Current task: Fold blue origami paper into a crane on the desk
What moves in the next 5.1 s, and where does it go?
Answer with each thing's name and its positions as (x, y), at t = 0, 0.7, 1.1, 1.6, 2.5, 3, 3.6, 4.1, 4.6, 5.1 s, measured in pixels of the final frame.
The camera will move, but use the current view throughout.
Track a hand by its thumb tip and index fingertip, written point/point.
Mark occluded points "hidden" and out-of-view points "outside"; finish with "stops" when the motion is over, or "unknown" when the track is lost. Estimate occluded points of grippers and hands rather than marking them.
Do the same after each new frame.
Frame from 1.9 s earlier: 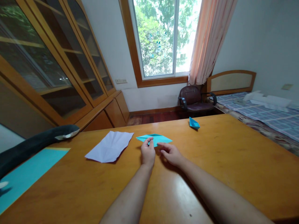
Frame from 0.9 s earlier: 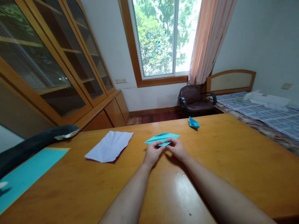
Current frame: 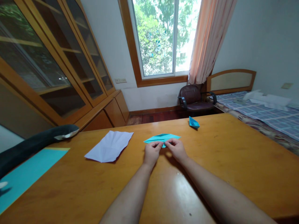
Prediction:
folded blue origami paper: (162, 138) (162, 138) (162, 138) (162, 137) (163, 137) (162, 137) (163, 138) (162, 138) (155, 134) (162, 142)
left hand: (163, 142)/(163, 144) (163, 141)/(162, 140) (161, 141)/(161, 138) (162, 141)/(162, 140) (163, 144)/(162, 139) (161, 143)/(160, 137) (162, 143)/(162, 140) (159, 142)/(160, 141) (152, 137)/(152, 137) (161, 139)/(159, 139)
right hand: (164, 142)/(165, 144) (165, 140)/(167, 140) (165, 140)/(165, 139) (165, 141)/(163, 141) (165, 143)/(164, 139) (167, 142)/(163, 140) (165, 143)/(161, 141) (167, 141)/(164, 139) (172, 137)/(171, 131) (165, 140)/(163, 138)

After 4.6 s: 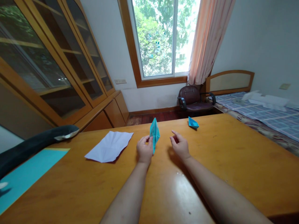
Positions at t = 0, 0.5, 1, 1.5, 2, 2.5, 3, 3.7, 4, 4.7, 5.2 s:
folded blue origami paper: (155, 134) (162, 142) (165, 142) (165, 143) (164, 142) (164, 142) (164, 142) (158, 136) (157, 136) (157, 139) (158, 139)
left hand: (152, 137)/(152, 137) (161, 140)/(158, 139) (165, 144)/(161, 143) (164, 144)/(160, 142) (165, 145)/(161, 143) (164, 143)/(163, 147) (164, 143)/(163, 148) (163, 142)/(163, 149) (159, 140)/(163, 143) (162, 143)/(161, 141) (163, 143)/(161, 140)
right hand: (171, 137)/(170, 131) (165, 140)/(163, 138) (164, 141)/(163, 142) (165, 141)/(167, 139) (166, 141)/(169, 140) (165, 142)/(168, 141) (164, 143)/(166, 144) (164, 145)/(159, 141) (162, 146)/(158, 140) (165, 145)/(161, 144) (165, 144)/(161, 143)

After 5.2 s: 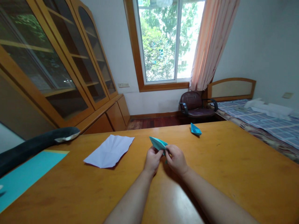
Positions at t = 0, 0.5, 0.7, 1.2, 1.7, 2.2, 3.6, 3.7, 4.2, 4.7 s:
folded blue origami paper: (160, 145) (157, 145) (152, 143) (154, 144) (155, 144) (154, 145) (157, 146) (156, 146) (156, 145) (157, 144)
left hand: (165, 150)/(162, 146) (161, 147)/(158, 142) (154, 143)/(151, 141) (155, 144)/(152, 142) (156, 145)/(154, 144) (156, 147)/(152, 145) (163, 148)/(162, 145) stops
right hand: (166, 151)/(163, 150) (166, 150)/(165, 145) (166, 150)/(169, 147) (167, 150)/(163, 147) (171, 148)/(167, 149) (173, 150)/(170, 145) (165, 149)/(162, 150) (165, 149)/(162, 150) (164, 149)/(161, 151) (163, 150)/(164, 152)

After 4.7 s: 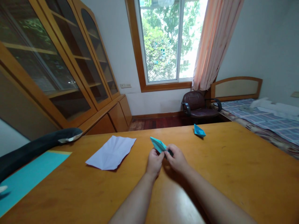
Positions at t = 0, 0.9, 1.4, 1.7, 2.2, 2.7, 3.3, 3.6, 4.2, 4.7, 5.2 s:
folded blue origami paper: (159, 146) (165, 155) (161, 151) (160, 150) (157, 149) (159, 149) (152, 147) (161, 151) (164, 151) (167, 153) (167, 154)
left hand: (166, 151)/(164, 149) (166, 154)/(167, 148) (163, 150)/(159, 142) (166, 152)/(165, 149) (164, 150)/(162, 146) (167, 153)/(163, 146) (158, 148)/(154, 142) (169, 156)/(166, 148) (167, 152)/(158, 144) (168, 153)/(162, 148) (168, 153)/(165, 151)
right hand: (166, 152)/(166, 154) (167, 155)/(168, 152) (166, 156)/(169, 153) (166, 155)/(170, 154) (166, 154)/(169, 154) (166, 156)/(168, 154) (169, 154)/(171, 152) (167, 155)/(169, 150) stops

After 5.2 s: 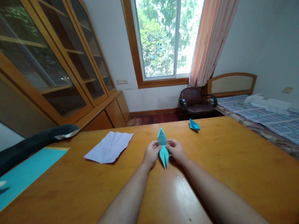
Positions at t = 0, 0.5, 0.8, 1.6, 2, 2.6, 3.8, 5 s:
folded blue origami paper: (163, 147) (164, 148) (164, 148) (164, 148) (163, 143) (164, 148) (164, 139) (162, 143)

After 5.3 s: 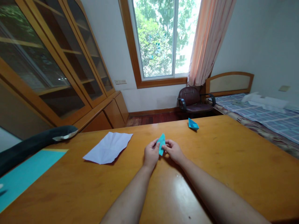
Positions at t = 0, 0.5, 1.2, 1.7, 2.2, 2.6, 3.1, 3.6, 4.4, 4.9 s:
left hand: (161, 142)/(160, 139) (159, 143)/(160, 139) (156, 140)/(156, 138) (154, 139)/(153, 138) (160, 144)/(157, 138) (161, 144)/(158, 141) (160, 143)/(158, 141) (161, 142)/(158, 141) (162, 148)/(161, 147) (161, 147)/(162, 149)
right hand: (161, 146)/(161, 145) (161, 146)/(163, 146) (158, 150)/(161, 151) (158, 151)/(159, 149) (161, 148)/(162, 147) (161, 149)/(161, 145) (162, 147)/(162, 145) (162, 145)/(161, 144) (164, 146)/(164, 149) (163, 146)/(161, 145)

